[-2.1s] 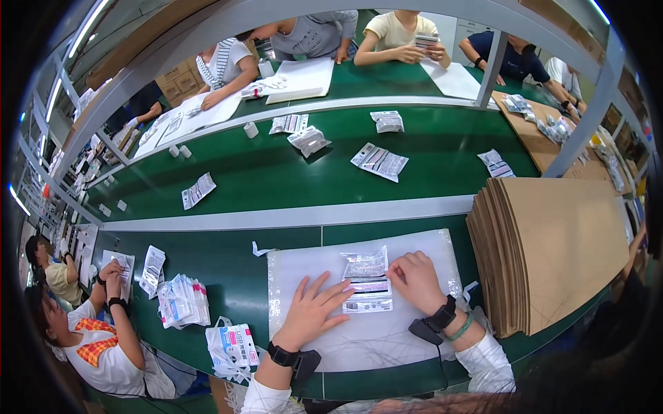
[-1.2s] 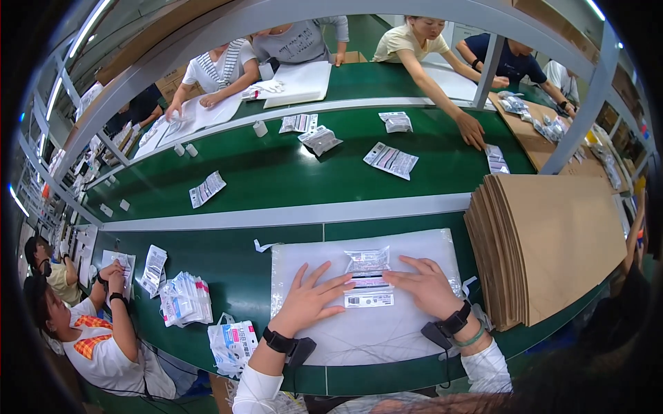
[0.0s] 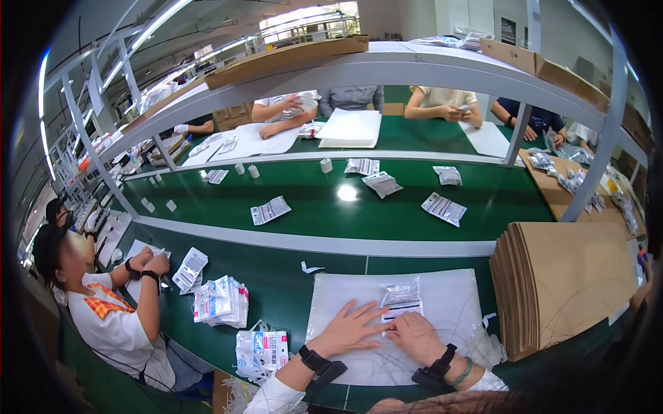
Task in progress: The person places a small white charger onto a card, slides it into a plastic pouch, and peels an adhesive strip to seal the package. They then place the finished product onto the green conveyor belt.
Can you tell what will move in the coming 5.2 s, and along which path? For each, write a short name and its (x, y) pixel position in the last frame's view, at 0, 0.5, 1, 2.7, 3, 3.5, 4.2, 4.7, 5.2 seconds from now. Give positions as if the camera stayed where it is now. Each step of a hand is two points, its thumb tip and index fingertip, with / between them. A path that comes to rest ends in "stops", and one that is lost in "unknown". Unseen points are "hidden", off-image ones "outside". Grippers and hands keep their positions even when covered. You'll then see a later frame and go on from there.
printed plastic pouch: (402, 301) (374, 317) (362, 329) (398, 284) (399, 282) (396, 283) (370, 253) (407, 218) (407, 218)
left hand: (379, 345)/(390, 324) (382, 340)/(394, 320) (383, 338)/(397, 318) (373, 329)/(376, 317) (373, 325)/(379, 311) (359, 319)/(365, 313) (360, 316)/(367, 310) (349, 322)/(356, 308) (270, 352)/(260, 340)
right hand: (387, 336)/(392, 330) (415, 331)/(417, 326) (327, 381)/(319, 376) (414, 321)/(409, 306) (416, 322)/(406, 310) (429, 314)/(418, 310) (406, 273)/(407, 246) (402, 301)/(403, 273) (400, 301)/(401, 273)

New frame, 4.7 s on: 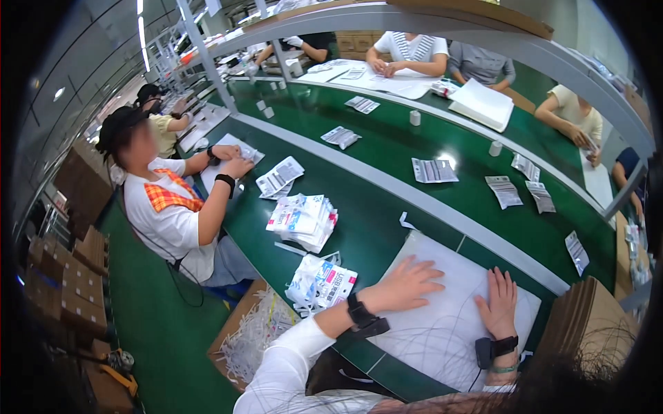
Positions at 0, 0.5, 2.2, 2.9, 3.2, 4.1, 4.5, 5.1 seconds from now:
printed plastic pouch: (326, 283) (327, 281) (310, 238) (311, 249) (309, 243) (448, 304) (452, 310) (460, 305)
left hand: (423, 296)/(437, 286) (330, 292)/(326, 276) (287, 249)/(294, 239) (288, 246)/(295, 238) (288, 242)/(295, 232) (412, 287)/(428, 288) (423, 305)/(433, 286) (437, 320)/(448, 308)

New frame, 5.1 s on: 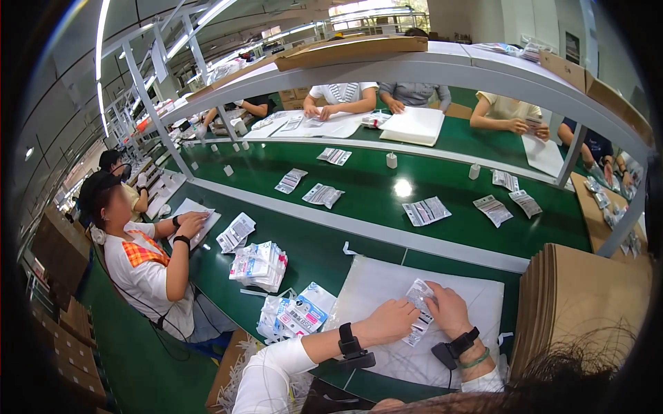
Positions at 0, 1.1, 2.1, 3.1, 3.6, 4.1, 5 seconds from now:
printed plastic pouch: (418, 310) (414, 305) (406, 312) (405, 319) (405, 315) (400, 311) (382, 286)
small white charger: (474, 172) (474, 172) (474, 172) (474, 172) (489, 166) (452, 153) (369, 281)
left hand: (406, 331)/(413, 317) (407, 337)/(410, 331) (399, 327)/(407, 316) (394, 320)/(420, 312) (397, 305)/(418, 296) (385, 317)/(408, 312) (373, 307)/(382, 298)
right hand: (428, 300)/(428, 284) (418, 313)/(407, 302) (402, 345)/(398, 291) (469, 196)/(481, 183) (491, 187)/(497, 176) (484, 164)/(488, 157) (383, 315)/(383, 291)

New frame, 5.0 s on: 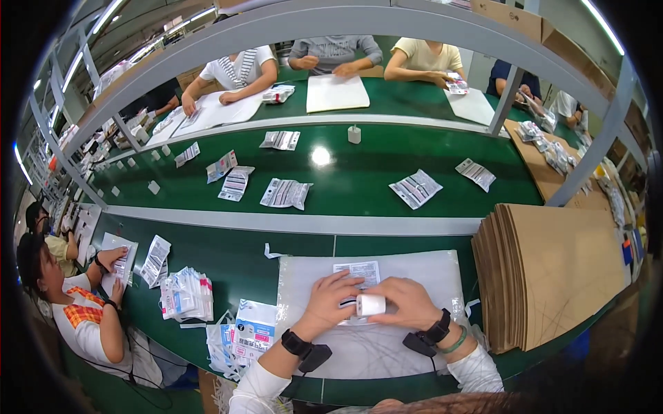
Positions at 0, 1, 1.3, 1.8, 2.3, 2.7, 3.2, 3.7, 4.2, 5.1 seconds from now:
printed plastic pouch: (357, 284) (342, 283) (341, 286) (333, 287) (332, 292) (328, 294) (322, 296) (318, 299) (315, 304) (312, 298)
small white charger: (354, 135) (354, 135) (354, 135) (354, 135) (354, 135) (354, 135) (354, 135) (354, 135) (354, 135) (226, 246)
left hand: (356, 309)/(361, 296) (353, 301)/(362, 288) (338, 299)/(351, 291) (328, 291)/(332, 282) (321, 284)/(322, 276) (316, 303)/(318, 289) (297, 320)/(308, 306) (292, 323)/(304, 307) (290, 329)/(305, 314) (294, 326)/(309, 312)
right hand: (373, 316)/(365, 292) (349, 301)/(362, 282) (353, 301)/(360, 285) (346, 305)/(344, 296) (338, 308)/(336, 299) (346, 309)/(334, 295) (346, 320)/(337, 300) (343, 309)/(335, 294) (362, 164)/(373, 142) (238, 249)/(233, 231)

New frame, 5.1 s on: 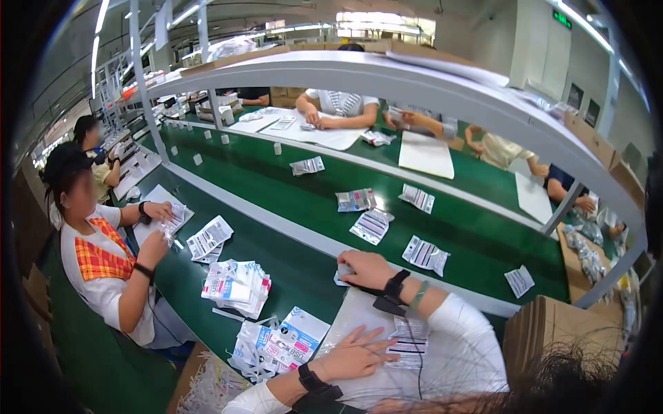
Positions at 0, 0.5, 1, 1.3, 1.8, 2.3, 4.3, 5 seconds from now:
printed plastic pouch: (407, 343) (404, 336) (407, 336) (406, 337) (406, 337) (405, 340) (412, 330) (411, 330)
left hand: (378, 365)/(401, 354) (377, 369)/(393, 351) (373, 372)/(387, 351) (373, 369)/(387, 348) (373, 370)/(389, 348) (374, 368)/(391, 348) (371, 350)/(384, 342) (361, 344)/(374, 340)
right hand: (345, 278)/(344, 259) (393, 333)/(392, 323) (383, 364)/(389, 360) (382, 362)/(385, 357) (387, 359)/(391, 356) (470, 327)/(462, 334) (410, 354)/(412, 335) (429, 352)/(416, 341)

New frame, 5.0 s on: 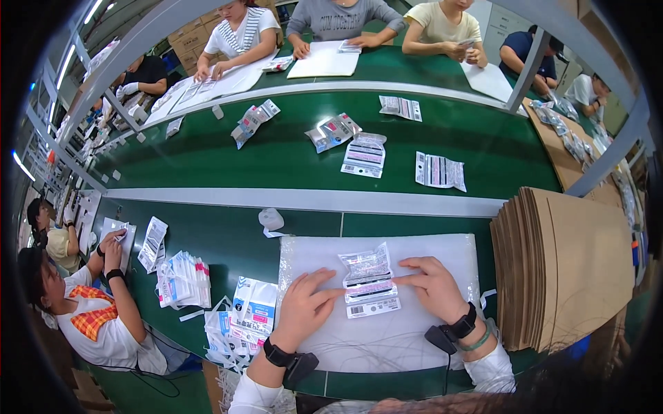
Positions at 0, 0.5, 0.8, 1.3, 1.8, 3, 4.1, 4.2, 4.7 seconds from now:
printed plastic pouch: (369, 280) (365, 237) (390, 134) stops
printed plastic pouch: (254, 304) (254, 304) (254, 304) (255, 299) (239, 294) (361, 286) (360, 290) (361, 289) (365, 288)
left hand: (331, 299)/(343, 291) (332, 295)/(333, 288) (333, 295)/(333, 289) (271, 323)/(267, 298) (242, 322)/(232, 302) (361, 307)/(359, 290) (337, 342)/(353, 333) (333, 338)/(348, 327) (350, 302)/(356, 291)
right hand: (415, 285)/(394, 277) (385, 238)/(379, 200) (380, 272)/(384, 232) (375, 296)/(370, 261) (370, 295)/(365, 262) (373, 271)/(369, 248) (372, 325)/(351, 269) (374, 327)/(351, 268) (375, 327)/(355, 264)

